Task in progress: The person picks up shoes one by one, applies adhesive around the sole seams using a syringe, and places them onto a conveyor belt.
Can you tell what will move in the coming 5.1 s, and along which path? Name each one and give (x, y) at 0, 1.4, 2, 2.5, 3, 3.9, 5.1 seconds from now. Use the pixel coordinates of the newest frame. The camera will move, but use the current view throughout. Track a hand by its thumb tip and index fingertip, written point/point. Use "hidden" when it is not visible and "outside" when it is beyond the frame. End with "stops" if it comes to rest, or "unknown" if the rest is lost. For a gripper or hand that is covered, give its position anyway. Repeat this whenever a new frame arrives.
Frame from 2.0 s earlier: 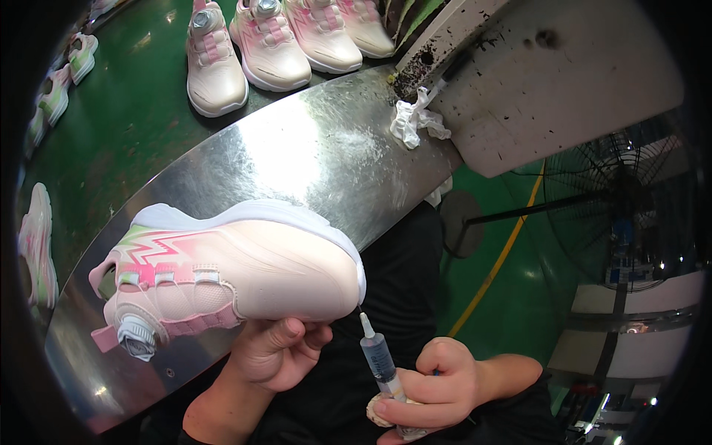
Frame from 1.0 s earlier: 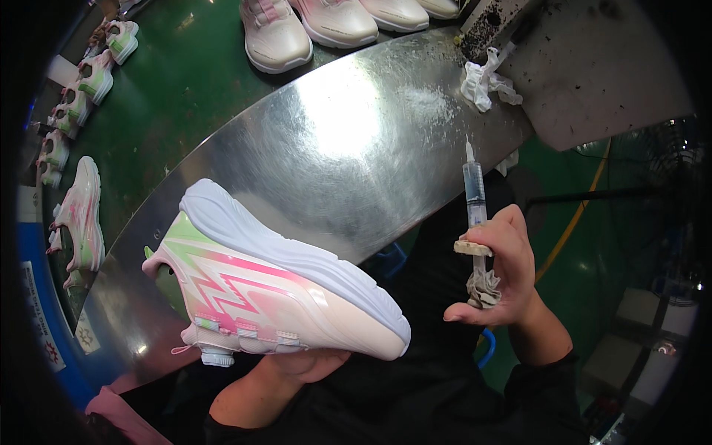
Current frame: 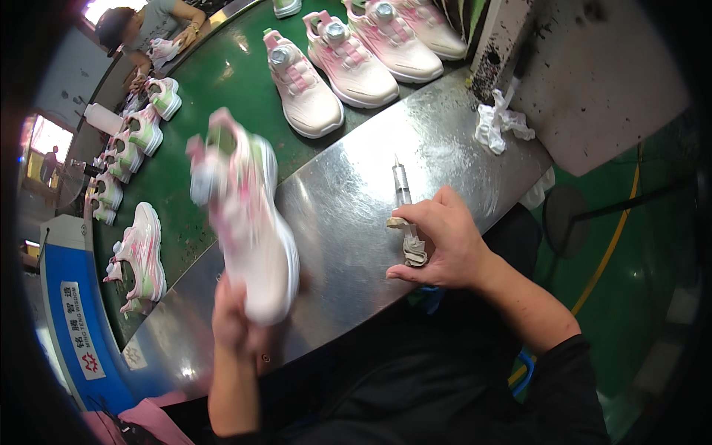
clear adhesive syringe with wrapped plunger: (406, 211) (442, 205) (469, 230) (327, 320) (259, 350) (281, 323) (371, 334)
pink and white sneaker: (247, 217) (284, 110) stops
pink and white sneaker: (142, 256) (225, 282) (239, 285) (203, 314) (139, 328) (159, 312) (265, 292)
left hand: (239, 285)/(257, 253) (259, 343)/(202, 306) (190, 236)/(192, 218) (228, 309)/(215, 244) (241, 343)/(203, 271) (209, 322)/(197, 250) (178, 265)/(197, 235)
right hand: (394, 274)/(399, 218) (431, 261)/(442, 201) (468, 291)/(467, 217) (549, 425)/(362, 338) outside/(252, 367) (418, 438)/(292, 340) (466, 404)/(383, 348)

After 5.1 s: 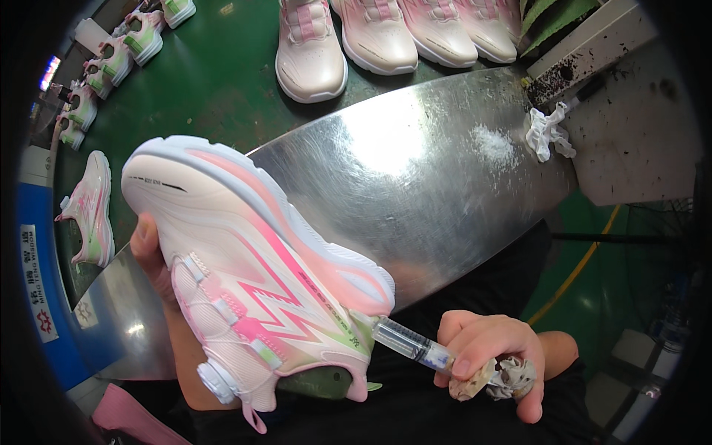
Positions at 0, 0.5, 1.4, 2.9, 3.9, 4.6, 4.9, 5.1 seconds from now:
clear adhesive syringe with wrapped plunger: (432, 354) (443, 352) (415, 331) (433, 405) (518, 403) (488, 395) stops
pink and white sneaker: (256, 273) (272, 266) (264, 281) (313, 327) (387, 333) (402, 303) stops
left hand: (139, 224)/(169, 181) (149, 248)/(188, 208) (176, 318)/(166, 293) (309, 417)/(326, 353) (426, 358)/(427, 276) (412, 339)/(437, 306) (409, 339)/(441, 306) (416, 337)/(446, 301)
right hand: (539, 423)/(454, 374) (529, 416)/(461, 370) (466, 414)/(423, 346) outside/(441, 428) outside/(527, 436) (464, 436)/(473, 426) stops

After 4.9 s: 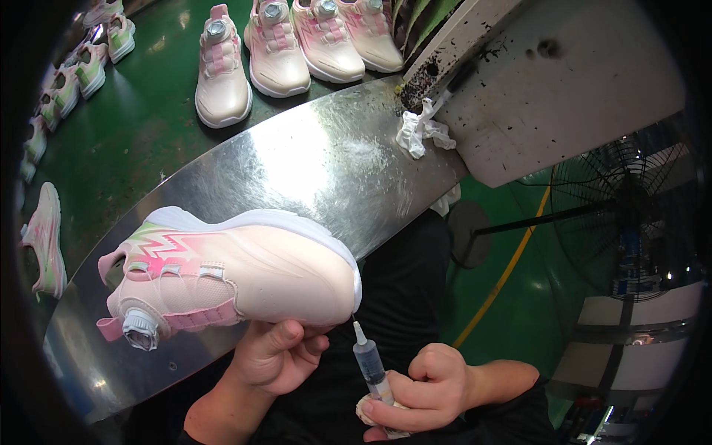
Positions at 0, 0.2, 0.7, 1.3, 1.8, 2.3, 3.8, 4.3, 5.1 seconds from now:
clear adhesive syringe with wrapped plunger: (377, 380) (377, 378) (416, 325) (330, 203) (341, 225) (301, 195) hidden hidden (290, 253)
pink and white sneaker: (231, 275) (231, 273) (217, 313) (140, 219) (182, 79) stops
pink and white sneaker: (46, 239) (46, 239) (46, 239) (46, 239) (52, 231) hidden hidden hidden (187, 272)
left hand: (278, 323)/(307, 295) (281, 320)/(310, 290) (263, 362)/(286, 325) (140, 300)/(157, 265) (57, 283)/(55, 276) (133, 182)/(121, 151) (493, 246)/(487, 227) (455, 213)/(447, 190) (124, 267)/(131, 199)
right hand: (365, 424)/(361, 407) (367, 421)/(362, 407) (388, 400)/(404, 364) (309, 271)/(322, 210) (314, 275)/(327, 212) (277, 259)/(295, 201) (290, 201)/(303, 166) (303, 242)/(317, 203) (525, 378)/(337, 279)

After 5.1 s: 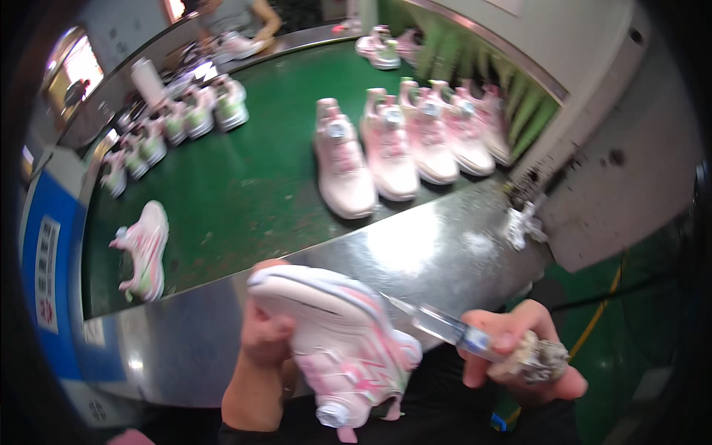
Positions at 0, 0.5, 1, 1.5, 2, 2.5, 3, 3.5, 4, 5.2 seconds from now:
clear adhesive syringe with wrapped plunger: (467, 337) (416, 393) (392, 390) (402, 368) (414, 354) (424, 383) (436, 388) (435, 381) (414, 381) (427, 418)
pink and white sneaker: (334, 339) (262, 381) (258, 376) (254, 353) (309, 323) (314, 333) (324, 334) (313, 343) (301, 354) (346, 371)
left hand: (278, 331)/(279, 273) (315, 385)/(298, 310) (313, 391)/(298, 316) (281, 362)/(274, 286) (254, 318)/(292, 274) (227, 289)/(262, 267) (239, 271)/(273, 256) (232, 279)/(265, 272) (240, 387)/(215, 343) outside/(346, 408)
right hand: (576, 393)/(496, 349) (583, 409)/(456, 404) (566, 423)/(427, 405) (541, 409)/(437, 375) (517, 398)/(431, 363) (511, 422)/(439, 389) (514, 424)/(452, 396) (499, 425)/(447, 390) (455, 437)/(419, 390) outside/(438, 427)

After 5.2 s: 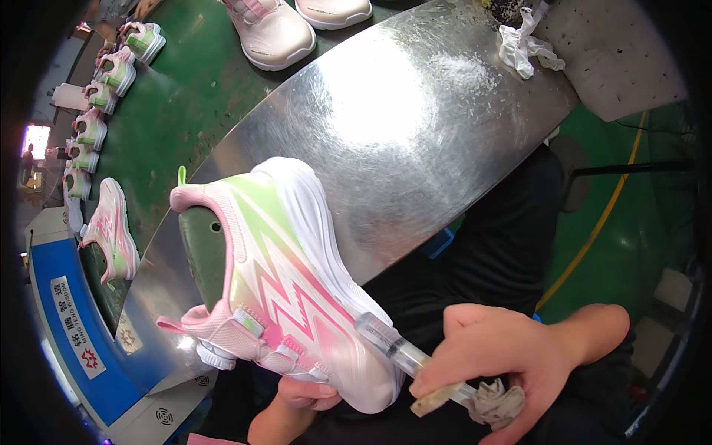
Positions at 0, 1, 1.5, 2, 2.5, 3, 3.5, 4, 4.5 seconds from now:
clear adhesive syringe with wrapped plunger: (414, 362) (544, 371) (510, 358) (500, 344) (523, 260) (477, 255) (512, 172) (515, 98) (495, 100)
pink and white sneaker: (284, 287) (349, 266) (347, 238) (323, 214) (267, 219) (189, 99) (220, 43) stops
pink and white sneaker: (112, 231) (112, 231) (112, 231) (112, 231) (112, 231) (112, 231) (120, 210) (123, 195) (173, 235)
left hand: (325, 393)/(334, 323) (432, 316)/(428, 216) (425, 292)/(438, 226) (415, 284)/(440, 224) (282, 351)/(324, 328) (198, 172)/(225, 150) (127, 260)/(120, 259) (125, 217)/(101, 211) (188, 305)/(134, 281)
right hand: outside/(424, 391) outside/(544, 420) (481, 414)/(488, 401) (475, 397)/(482, 387) (479, 381)/(504, 321) (455, 331)/(469, 265) (531, 201)/(512, 188) (529, 134)/(528, 129) (517, 139)/(510, 128)

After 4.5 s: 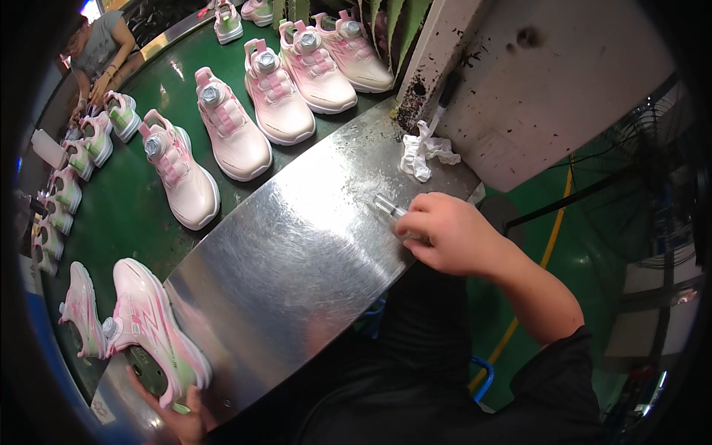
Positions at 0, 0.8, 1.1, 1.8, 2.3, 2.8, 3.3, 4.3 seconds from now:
clear adhesive syringe with wrapped plunger: (395, 212) (422, 267) (365, 320) (264, 416) (254, 414) (260, 380) (305, 356) (369, 379)
pink and white sneaker: (156, 332) (170, 330) (186, 357) (139, 402) (141, 405) (136, 384) (162, 345) (230, 337)
left hand: (174, 389)/(125, 367) (125, 290)/(130, 255) (172, 331)/(178, 270) (224, 398)/(174, 328) (227, 399)/(176, 334) (199, 383)/(163, 309) (154, 348)/(175, 286) (141, 303)/(164, 283)
right hand: (416, 240)/(409, 233) (465, 351)/(421, 273) (479, 406)/(367, 320) outside/(270, 440) outside/(264, 435) outside/(284, 399) (439, 400)/(326, 364) (468, 409)/(389, 388)

